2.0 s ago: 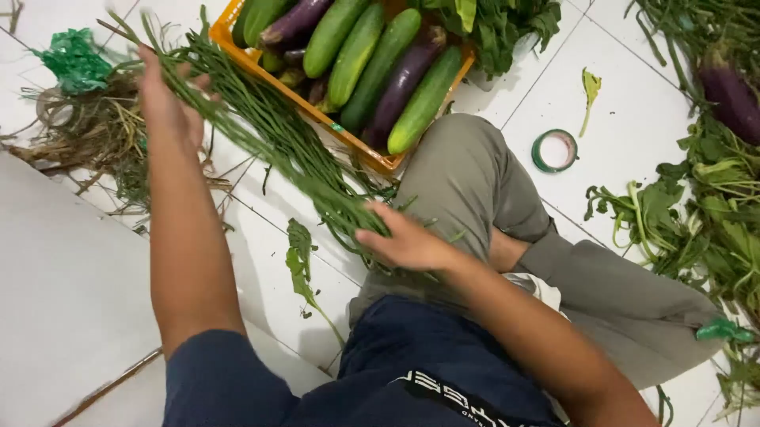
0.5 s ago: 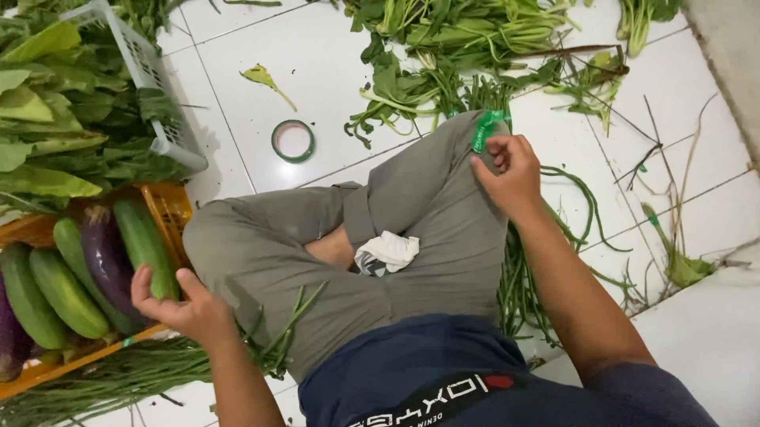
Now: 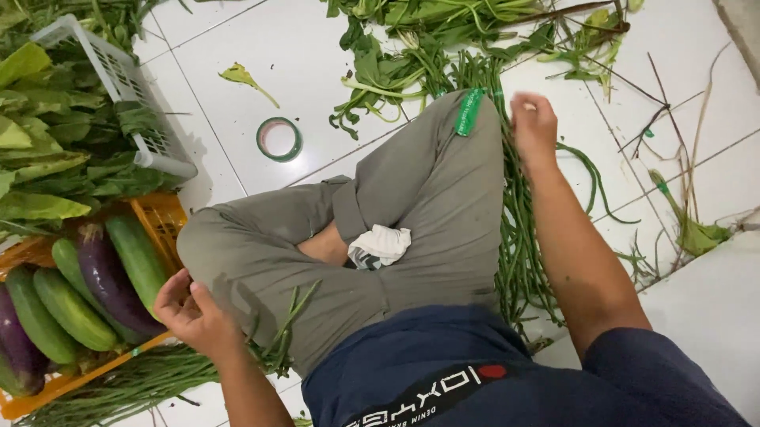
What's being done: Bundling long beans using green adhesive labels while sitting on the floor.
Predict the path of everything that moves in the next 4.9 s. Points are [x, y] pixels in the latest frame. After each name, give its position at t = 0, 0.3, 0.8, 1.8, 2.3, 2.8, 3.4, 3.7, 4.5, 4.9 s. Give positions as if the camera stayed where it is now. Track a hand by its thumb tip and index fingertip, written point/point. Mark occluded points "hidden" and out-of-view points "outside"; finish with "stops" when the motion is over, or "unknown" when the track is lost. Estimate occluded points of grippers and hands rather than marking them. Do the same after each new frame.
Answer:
long bean bundle with green label: hidden [531, 198] [547, 181] [555, 133] [428, 256] [367, 261] [278, 292] [247, 303] [280, 298] [283, 301]
left hand: [196, 286]/[177, 279] [192, 288]/[175, 281] [192, 291]/[177, 284] [274, 269]/[276, 255] [350, 242]/[359, 208] [330, 243]/[335, 225] [218, 300]/[211, 271] [203, 315]/[202, 284] [251, 306]/[245, 278] [239, 305]/[238, 265]
right hand: [515, 101]/[515, 99] [503, 168]/[515, 156] [540, 160]/[537, 163] [574, 135]/[552, 132] [446, 266]/[433, 259] [392, 328]/[377, 316] [315, 321]/[289, 285] [266, 312]/[245, 296] [288, 303]/[280, 289] [285, 308]/[279, 301]

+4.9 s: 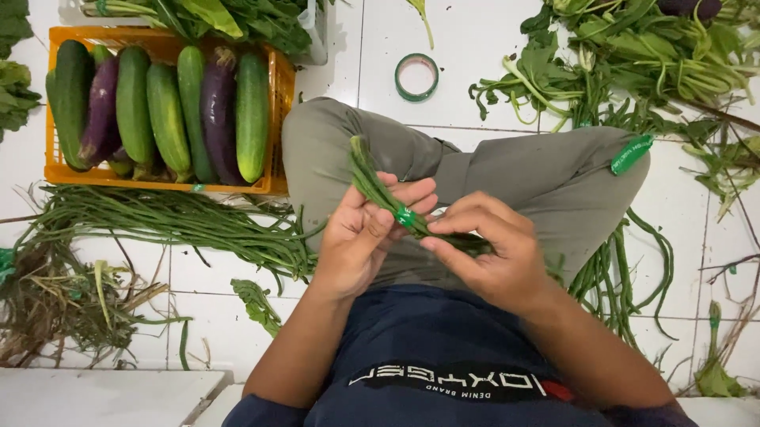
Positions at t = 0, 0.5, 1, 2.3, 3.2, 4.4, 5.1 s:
long bean bundle with green label: [427, 229] [434, 228] [443, 227] [442, 240] [452, 270] [466, 220] [461, 216]
left hand: [385, 210]/[392, 173] [395, 215]/[411, 180] [397, 208]/[408, 187] [403, 218]/[401, 212] [439, 233]/[421, 243] [418, 230]/[408, 239] [441, 212]/[438, 193]
right hand: [427, 237]/[431, 227] [429, 236]/[435, 211] [437, 226]/[439, 221] [430, 248]/[435, 213] [454, 247]/[448, 247] [461, 232]/[458, 210] [456, 229]/[458, 209]

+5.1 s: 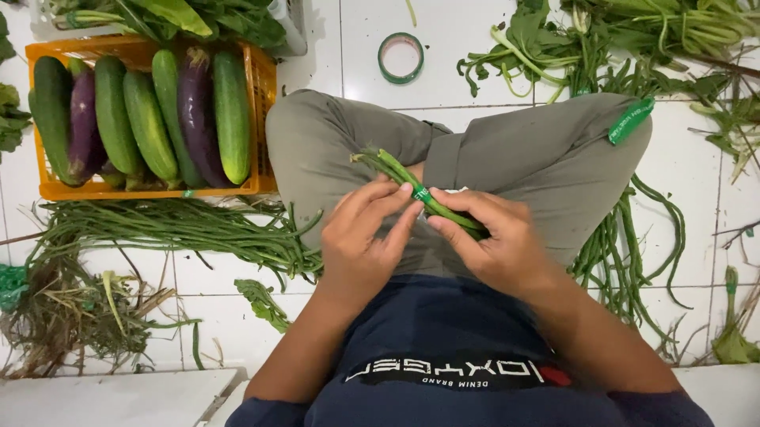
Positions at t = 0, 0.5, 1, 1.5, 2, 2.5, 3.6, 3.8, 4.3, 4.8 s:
long bean bundle with green label: [437, 206] [430, 210] [428, 214] [441, 205] [434, 211] [443, 203] [445, 219] [434, 229] [436, 225] [468, 222]
left hand: [418, 204]/[411, 185] [411, 200]/[407, 192] [402, 199]/[404, 200] [419, 198]/[414, 182] [409, 197]/[409, 197] [399, 197]/[404, 204] [374, 228]/[335, 136] [410, 224]/[399, 183] [389, 212]/[377, 200] [406, 218]/[404, 207]
right hand: [433, 219]/[434, 199] [427, 220]/[422, 204] [428, 223]/[419, 209] [437, 218]/[437, 194] [432, 223]/[430, 200] [453, 206]/[438, 192] [444, 231]/[437, 203] [437, 233]/[421, 220] [465, 244]/[450, 233] [532, 253]/[537, 176]

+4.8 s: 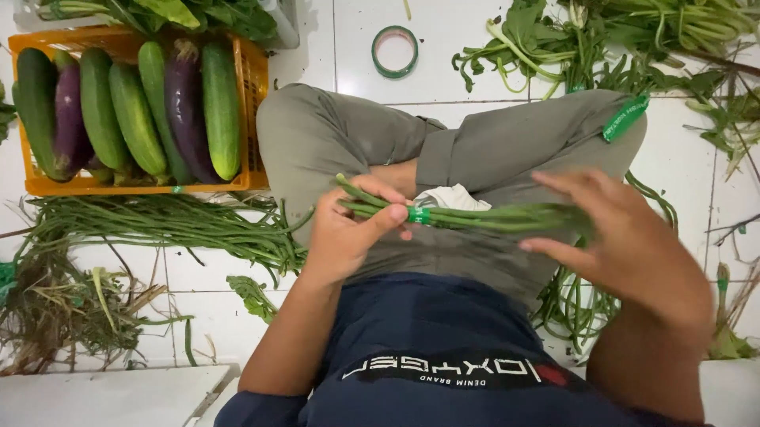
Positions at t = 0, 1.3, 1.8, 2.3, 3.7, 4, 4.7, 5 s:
long bean bundle with green label: [463, 218] [439, 239] [439, 250] [438, 243] [428, 227] [428, 232] [426, 242] [425, 239]
left hand: [401, 214]/[399, 203] [418, 237]/[416, 209] [425, 240]/[425, 211] [419, 235]/[421, 210] [385, 217]/[378, 186] [379, 227]/[365, 201] [380, 229]/[370, 220] [381, 229]/[373, 221]
right hand: [528, 250]/[533, 172] [434, 240]/[429, 223] [448, 235]/[435, 233] [442, 225]/[434, 231] [442, 242]/[436, 210] [446, 235]/[445, 222] [452, 260]/[473, 243] [447, 241]/[448, 232]

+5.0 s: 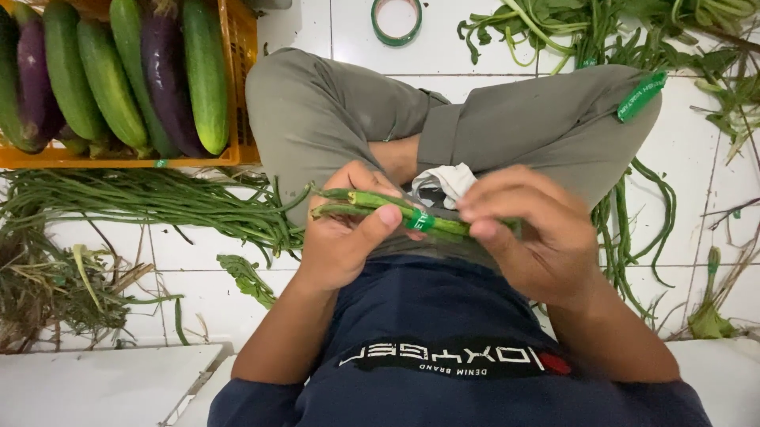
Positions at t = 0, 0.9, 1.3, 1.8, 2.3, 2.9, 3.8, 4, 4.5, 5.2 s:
long bean bundle with green label: [442, 224] [440, 202] [434, 206] [438, 204] [442, 201] [431, 212] [440, 203] [438, 203] [436, 207] [433, 212]
left hand: [395, 213]/[386, 203] [409, 199]/[401, 188] [405, 205]/[397, 191] [412, 201]/[402, 187] [412, 191]/[416, 184] [402, 197]/[402, 198] [408, 191]/[415, 187] [408, 189]/[412, 185] [408, 195]/[409, 191] [404, 196]/[405, 200]
right hand: [466, 227]/[467, 217] [436, 217]/[440, 186] [430, 220]/[436, 192] [436, 220]/[437, 196] [444, 207]/[444, 191] [427, 214]/[426, 196] [441, 212]/[432, 169] [441, 216]/[430, 183] [433, 224]/[428, 186] [433, 224]/[426, 192]

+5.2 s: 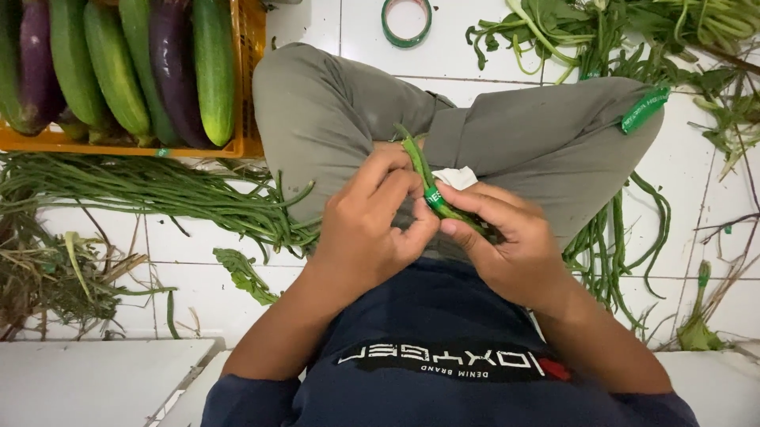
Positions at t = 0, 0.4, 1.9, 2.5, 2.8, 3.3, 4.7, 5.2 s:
long bean bundle with green label: [445, 209] [446, 208] [455, 197] [452, 198] [455, 206] [456, 202] [447, 177] [459, 195]
left hand: [418, 191]/[419, 195] [421, 192]/[421, 198] [439, 184]/[440, 180] [430, 184]/[426, 181] [431, 187]/[428, 184] [434, 187]/[439, 167] [432, 168]/[425, 149] [437, 174]/[430, 150]
right hand: [444, 220]/[439, 188] [445, 222]/[439, 192] [459, 207]/[451, 178] [457, 207]/[448, 177] [471, 200]/[450, 180] [464, 199]/[451, 172] [445, 168]/[437, 163] [454, 164]/[444, 171]

